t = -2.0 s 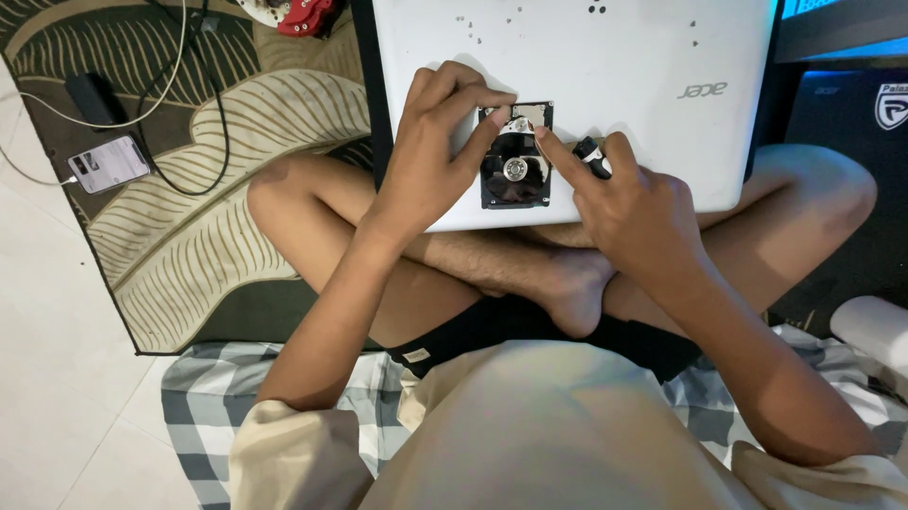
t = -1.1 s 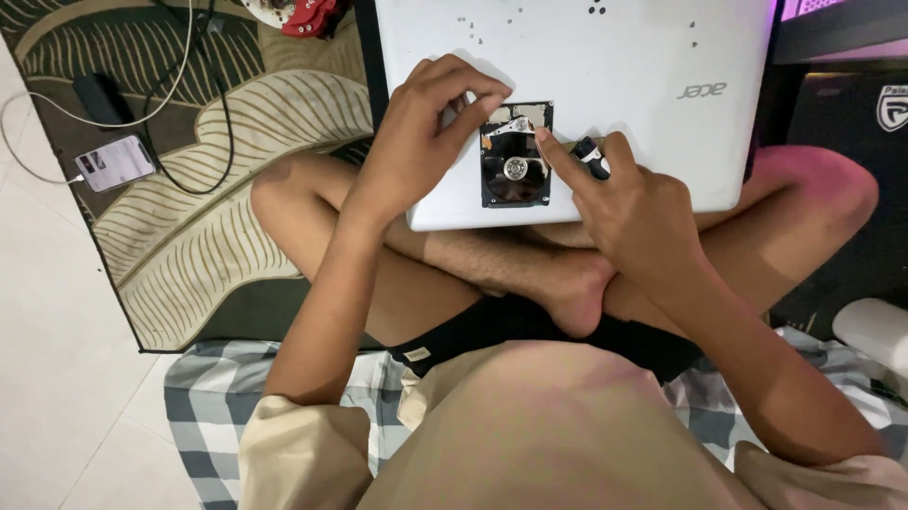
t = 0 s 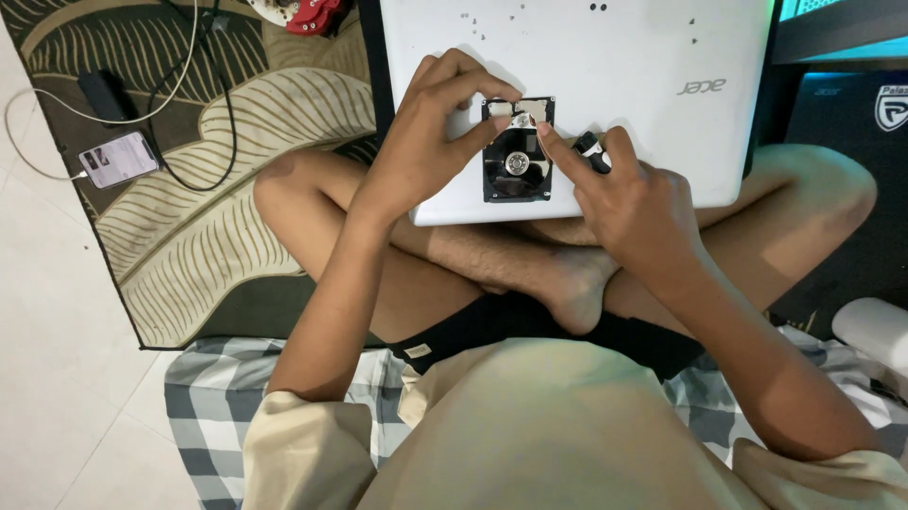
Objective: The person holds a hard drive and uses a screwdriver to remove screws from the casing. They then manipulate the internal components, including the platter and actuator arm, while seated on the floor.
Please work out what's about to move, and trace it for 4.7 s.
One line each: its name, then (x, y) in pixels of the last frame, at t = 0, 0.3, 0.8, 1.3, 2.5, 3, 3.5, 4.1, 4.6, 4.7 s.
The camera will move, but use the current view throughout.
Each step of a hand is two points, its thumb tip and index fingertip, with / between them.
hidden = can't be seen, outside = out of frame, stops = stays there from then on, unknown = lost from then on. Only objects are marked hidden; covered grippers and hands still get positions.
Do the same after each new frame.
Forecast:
opened hard drive: (518, 150) (518, 150) (519, 150) (517, 149) (531, 150) stops
black and white screwdriver: (594, 153) (595, 153) (593, 152) (589, 152) (864, 16) (671, 73) (669, 76) (676, 82) (684, 88) (680, 88)
left hand: (509, 120)/(522, 100) (506, 116)/(521, 97) (519, 138)/(530, 115) (527, 147)/(522, 122) (531, 138)/(539, 91) (579, 142)/(594, 113) (572, 130)/(582, 116) (579, 128)/(578, 123) stops
right hand: (593, 165)/(547, 129) (595, 166)/(547, 129) (593, 169)/(546, 133) (589, 164)/(543, 135) (826, 16)/outside (661, 84)/(754, 20) (659, 84)/(752, 23) (659, 96)/(769, 36) (670, 98)/(790, 38) (662, 99)/(783, 40)

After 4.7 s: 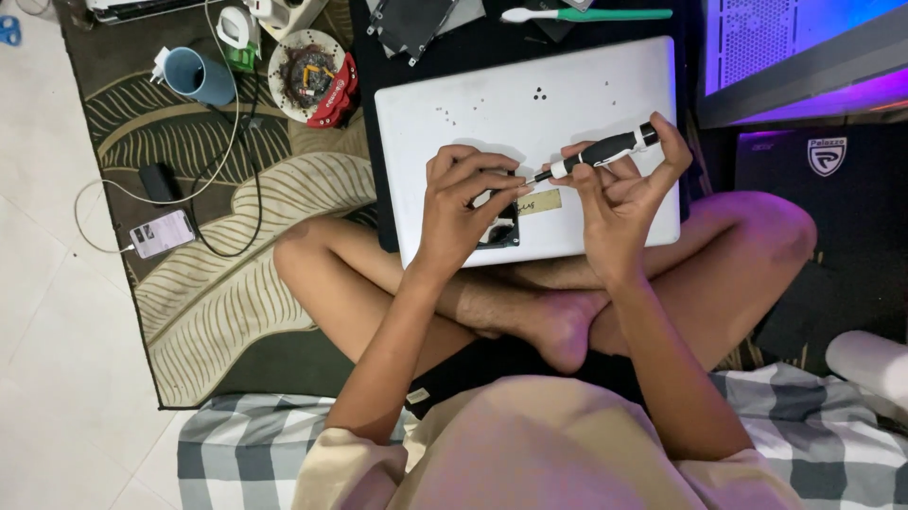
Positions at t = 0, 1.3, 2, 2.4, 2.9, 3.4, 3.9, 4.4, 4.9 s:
black and white screwdriver: (597, 153) (552, 144) (528, 158) (516, 159) (511, 157) (506, 163) (506, 157) (502, 162) (508, 158)
left hand: (527, 187)/(524, 183) (500, 176)/(487, 168) (496, 177)/(488, 170) stops
right hand: (587, 162)/(660, 116) (559, 160)/(601, 120) (521, 170)/(540, 137) (507, 171)/(509, 149) (512, 168)/(509, 135) (498, 175)/(497, 140) (505, 166)/(501, 127) (492, 178)/(496, 140) (513, 171)/(510, 137)

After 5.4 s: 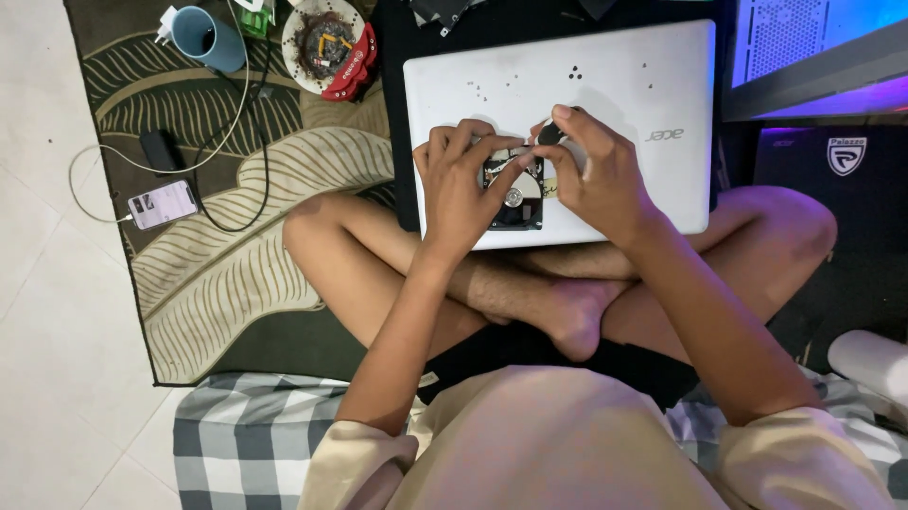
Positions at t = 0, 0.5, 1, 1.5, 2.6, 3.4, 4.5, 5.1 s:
opened hard drive: (512, 188) (512, 189) (523, 195) (519, 201) (592, 262) stops
black and white screwdriver: (549, 135) (592, 104) (587, 213) (567, 215) (706, 281) stops
left hand: (530, 158)/(521, 146) (534, 169)/(519, 144) (531, 215)/(504, 163) (525, 216)/(504, 177) (572, 268)/(567, 204) (555, 265)/(556, 210) stops
right hand: (537, 146)/(556, 113) (561, 123)/(649, 49) (557, 215)/(574, 183) (527, 229)/(565, 191) (650, 267)/(680, 269) (641, 269)/(729, 231) (650, 274)/(679, 278) (652, 269)/(680, 281)

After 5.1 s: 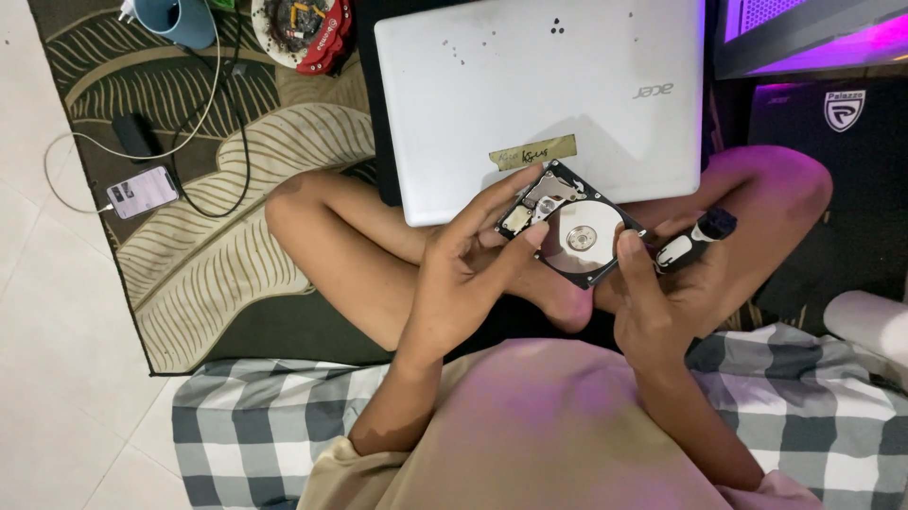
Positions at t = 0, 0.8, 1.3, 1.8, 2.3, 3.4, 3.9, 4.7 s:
opened hard drive: (572, 224) (573, 225) (573, 224) (563, 209) (515, 159) (525, 129) stops
black and white screwdriver: (691, 241) (691, 241) (691, 240) (670, 234) (726, 117) (644, 82) (626, 88) (624, 96)
left hand: (537, 233)/(534, 170) (513, 220)/(532, 171) (521, 222)/(531, 170) (515, 205)/(521, 173) (500, 114)/(502, 91) (505, 125)/(494, 81) (545, 143)/(553, 112) (539, 135)/(539, 123)
right hand: (638, 231)/(667, 242) (634, 237)/(664, 238) (632, 236)/(664, 239) (615, 238)/(658, 199) (725, 109)/(716, 82) (647, 75)/(652, 63) (615, 92)/(687, 41) (607, 99)/(686, 51)

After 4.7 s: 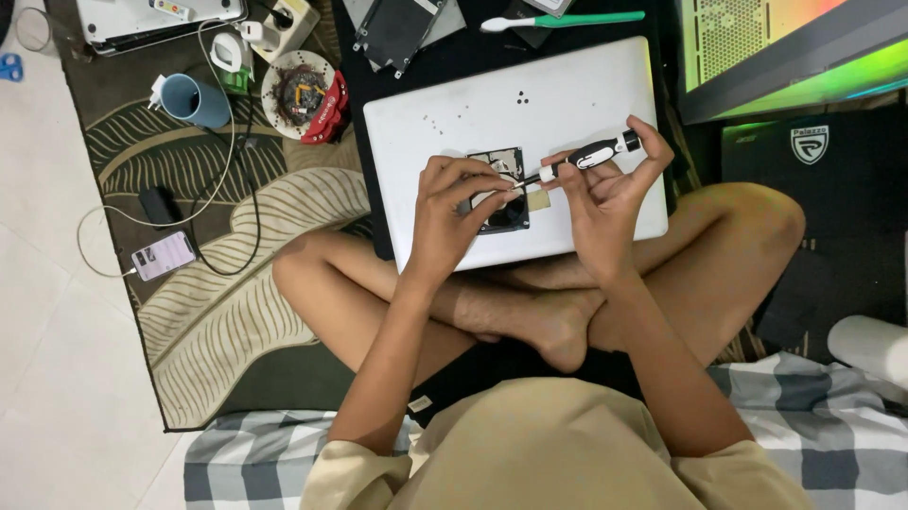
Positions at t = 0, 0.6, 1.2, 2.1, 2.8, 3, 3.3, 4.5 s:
black and white screwdriver: (583, 159) (585, 162) (578, 166) (561, 154) (553, 161) (553, 162) (533, 164) (525, 158)
left hand: (513, 194)/(511, 185) (509, 192)/(509, 185) (511, 194)/(511, 187) (498, 178)/(506, 160) (496, 179)/(506, 164) stops
right hand: (569, 162)/(631, 119) (571, 169)/(639, 129) (559, 174)/(620, 135) (549, 164)/(592, 121) (557, 175)/(589, 138) (558, 178)/(588, 142) (524, 179)/(546, 141) (523, 176)/(528, 124)

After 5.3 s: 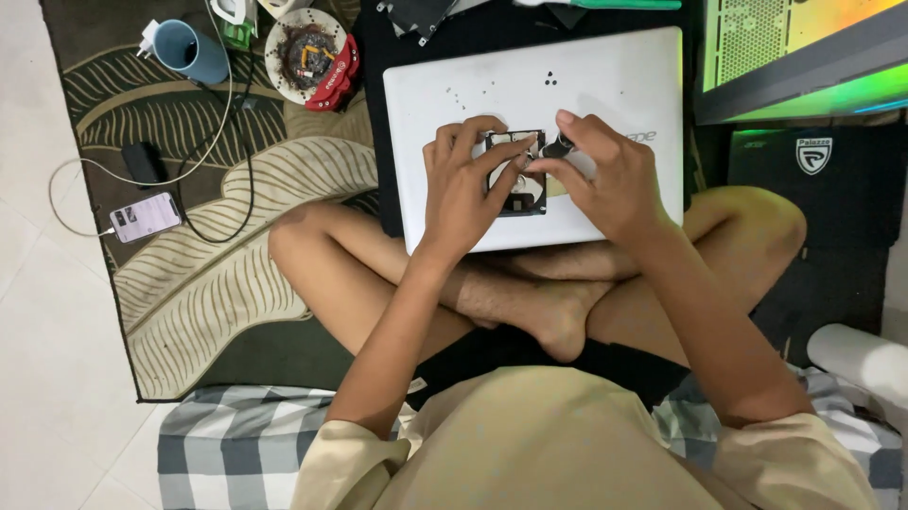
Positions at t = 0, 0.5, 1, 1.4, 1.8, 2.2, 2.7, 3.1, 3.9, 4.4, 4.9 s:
black and white screwdriver: (559, 144) (552, 142) (545, 145) (558, 142) (556, 146) (640, 121) (707, 89) (609, 119) (608, 127) (604, 129) (612, 121)
left hand: (522, 159)/(529, 149) (524, 159)/(526, 151) (522, 159)/(526, 150) (522, 159)/(530, 148) (523, 159)/(531, 146) (527, 158)/(535, 145) (527, 158)/(531, 134) (529, 173)/(531, 142) (529, 166)/(525, 159) (529, 167)/(525, 160) (526, 162)/(517, 128)
right hand: (542, 163)/(566, 114) (550, 160)/(553, 112) (528, 166)/(541, 118) (557, 160)/(568, 117) (550, 161)/(567, 122) (609, 131)/(709, 94) (673, 89)/(761, 73) (583, 131)/(647, 80) (586, 138)/(662, 90) (583, 140)/(660, 92) (583, 136)/(664, 82)

